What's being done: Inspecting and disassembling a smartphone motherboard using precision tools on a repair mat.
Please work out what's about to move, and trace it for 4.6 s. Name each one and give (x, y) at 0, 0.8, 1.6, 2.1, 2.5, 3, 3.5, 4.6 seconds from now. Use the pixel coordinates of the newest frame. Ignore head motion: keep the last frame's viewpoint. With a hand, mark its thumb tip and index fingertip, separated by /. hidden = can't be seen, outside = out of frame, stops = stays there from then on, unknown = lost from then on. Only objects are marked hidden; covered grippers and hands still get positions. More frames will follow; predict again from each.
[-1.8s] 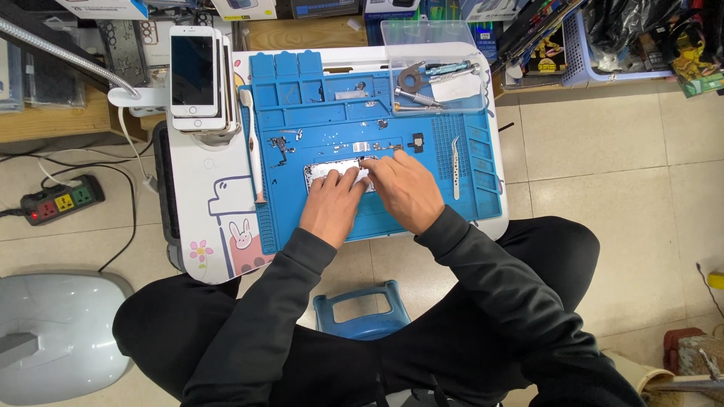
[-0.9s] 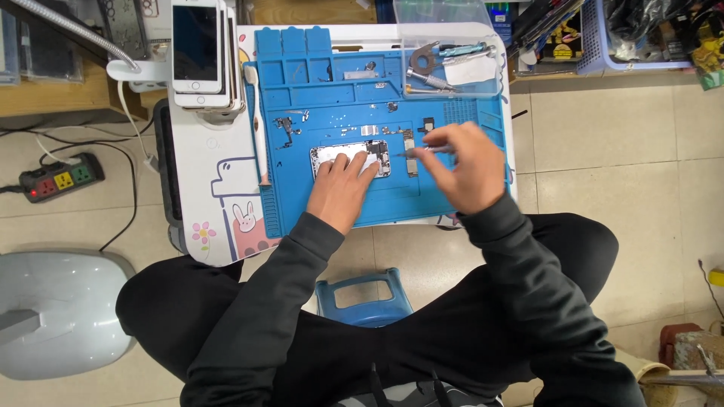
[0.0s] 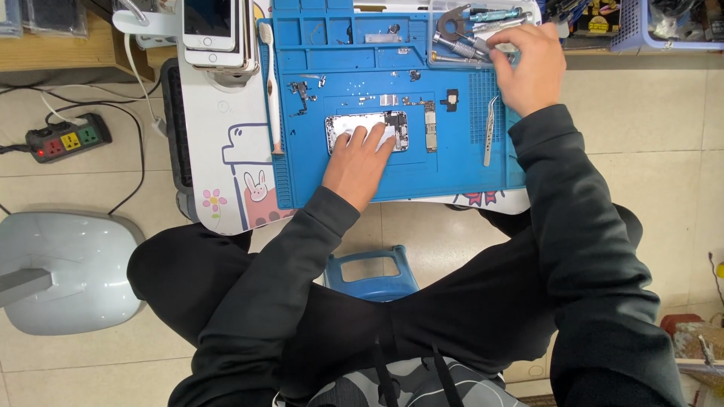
curved metal tweezers: (489, 132) (491, 143) (435, 171) (401, 169) stops
left hand: (374, 163)/(390, 137) (372, 154)/(393, 140) (364, 156)/(374, 127) (364, 158)/(373, 131) (362, 157)/(372, 132) (355, 156)/(366, 129) (353, 158)/(351, 145) (344, 166)/(349, 139)
right hand: (495, 47)/(491, 44) (498, 134)/(483, 123) (415, 171)/(411, 163) (376, 170)/(378, 168) stops

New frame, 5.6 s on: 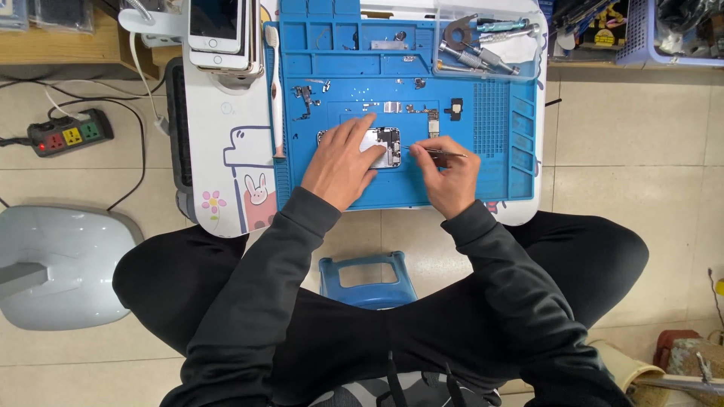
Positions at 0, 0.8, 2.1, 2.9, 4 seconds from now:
curved metal tweezers: (439, 151) (421, 153) (506, 130) (487, 140) (487, 140)
silver precision screwdriver: (493, 60) (493, 60) (493, 60) (487, 56) (433, 129)
right hand: (418, 145)/(415, 148) (404, 147)/(403, 148) (509, 134)/(508, 129) (488, 52)/(496, 49) (418, 133)/(419, 129)

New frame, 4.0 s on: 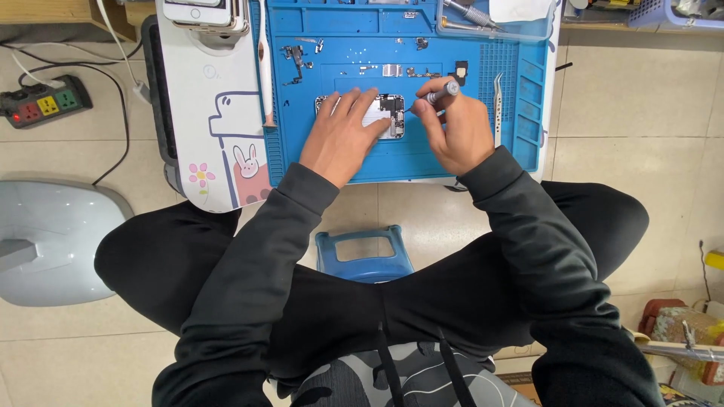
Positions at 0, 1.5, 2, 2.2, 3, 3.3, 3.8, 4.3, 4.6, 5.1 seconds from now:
silver precision screwdriver: (439, 94) (409, 109) (390, 105) hidden hidden hidden hidden (444, 82) (552, 1) (514, 4)
left hand: (374, 134)/(383, 125) (371, 131)/(385, 121) (367, 134)/(385, 123) (368, 131)/(386, 123) (368, 132)/(386, 122) (365, 131)/(383, 125) (370, 138)/(388, 127) (364, 137)/(395, 122) (364, 136)/(395, 122) (358, 140)/(385, 125)
right hand: (422, 99)/(423, 94) (393, 114)/(401, 86) (390, 97)/(402, 101) (397, 98)/(392, 98) (388, 95)/(395, 95) (396, 91)/(389, 88) (396, 97)/(392, 92) (462, 67)/(453, 66) outside (518, 7)/outside

